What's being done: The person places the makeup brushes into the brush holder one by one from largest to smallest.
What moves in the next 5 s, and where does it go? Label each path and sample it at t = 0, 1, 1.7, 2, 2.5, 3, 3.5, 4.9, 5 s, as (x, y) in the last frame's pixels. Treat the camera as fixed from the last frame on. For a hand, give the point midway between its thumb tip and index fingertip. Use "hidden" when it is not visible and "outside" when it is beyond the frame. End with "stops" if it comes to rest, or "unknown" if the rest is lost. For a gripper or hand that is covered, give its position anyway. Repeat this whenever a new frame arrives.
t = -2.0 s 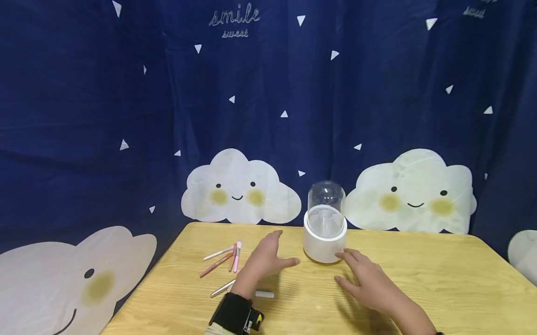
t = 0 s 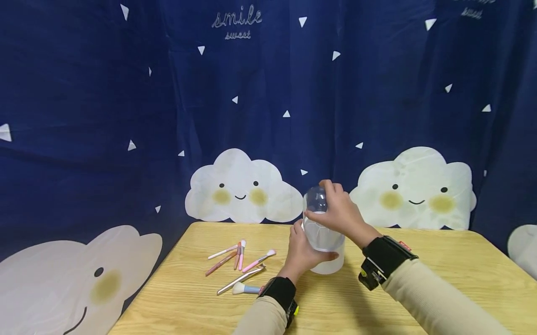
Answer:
clear plastic dome lid: (320, 210) (366, 197) (371, 242) (370, 242) (369, 240) (372, 237) stops
gold makeup brush: (241, 278) (241, 278) (241, 278) (241, 278) (241, 278) (241, 278) (241, 278) (249, 264) (250, 262)
left hand: (321, 234) (321, 237) (321, 237) (321, 237) (320, 236) (314, 235) (278, 244) (248, 271) (249, 269)
right hand: (315, 198) (366, 178) (366, 221) (366, 222) (364, 222) (363, 214) (344, 232) (337, 240) (337, 241)

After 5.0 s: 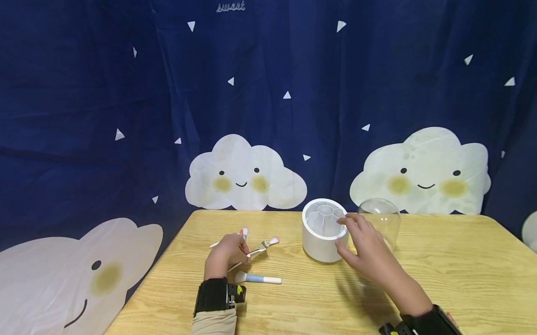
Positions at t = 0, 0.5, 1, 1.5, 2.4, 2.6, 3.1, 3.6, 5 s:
gold makeup brush: (249, 256) (254, 243) (271, 232) (293, 231) (332, 237) (340, 230) (352, 223) (356, 221) (334, 196)
left hand: (250, 260) (258, 246) (276, 233) (297, 228) (335, 235) (331, 235) (320, 238) stops
right hand: (340, 232) (340, 234) (338, 236) (336, 237) (333, 231) (340, 226) (353, 218) (356, 217) (336, 194)

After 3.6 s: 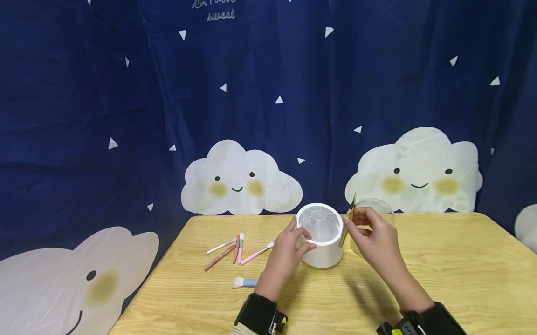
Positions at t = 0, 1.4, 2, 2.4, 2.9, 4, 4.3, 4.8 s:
white round brush holder: (321, 236) (321, 236) (321, 234) (320, 235) (321, 235) (321, 235) (321, 234) (310, 231)
gold makeup brush: (348, 221) (327, 198) (325, 205) (324, 208) (323, 210) (318, 217) (316, 215) (306, 213)
left hand: (314, 243) (315, 242) (315, 241) (315, 241) (315, 241) (315, 242) (314, 240) (305, 237)
right hand: (349, 218) (329, 196) (326, 204) (326, 209) (325, 212) stops

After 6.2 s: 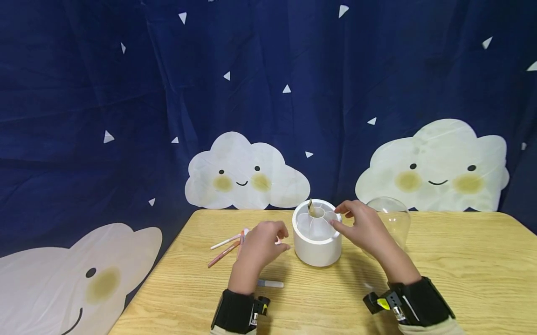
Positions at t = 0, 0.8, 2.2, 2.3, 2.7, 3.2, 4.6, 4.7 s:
blue and white makeup brush: (263, 283) (259, 284) (284, 256) (285, 254) (288, 253) (295, 245) (350, 200) (349, 200)
left hand: (290, 245) (258, 285) (284, 248) (284, 247) (287, 241) (284, 231) (307, 242) (307, 242)
right hand: (336, 218) (336, 219) (295, 244) (294, 249) (290, 253) (297, 244) (343, 200) (344, 200)

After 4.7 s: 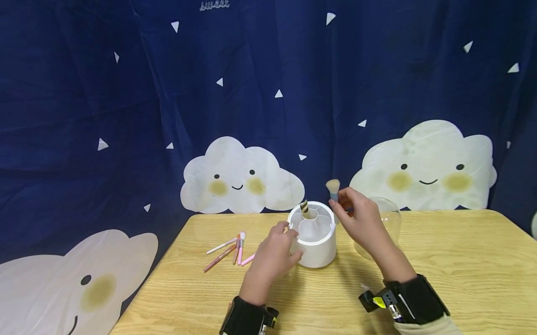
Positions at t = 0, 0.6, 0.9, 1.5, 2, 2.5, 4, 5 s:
blue and white makeup brush: (333, 202) (333, 203) (333, 203) (330, 204) (328, 207) (325, 212) (324, 219) (325, 221)
right hand: (335, 201) (335, 200) (335, 201) (333, 202) (329, 206) (327, 210) (327, 220) (328, 222)

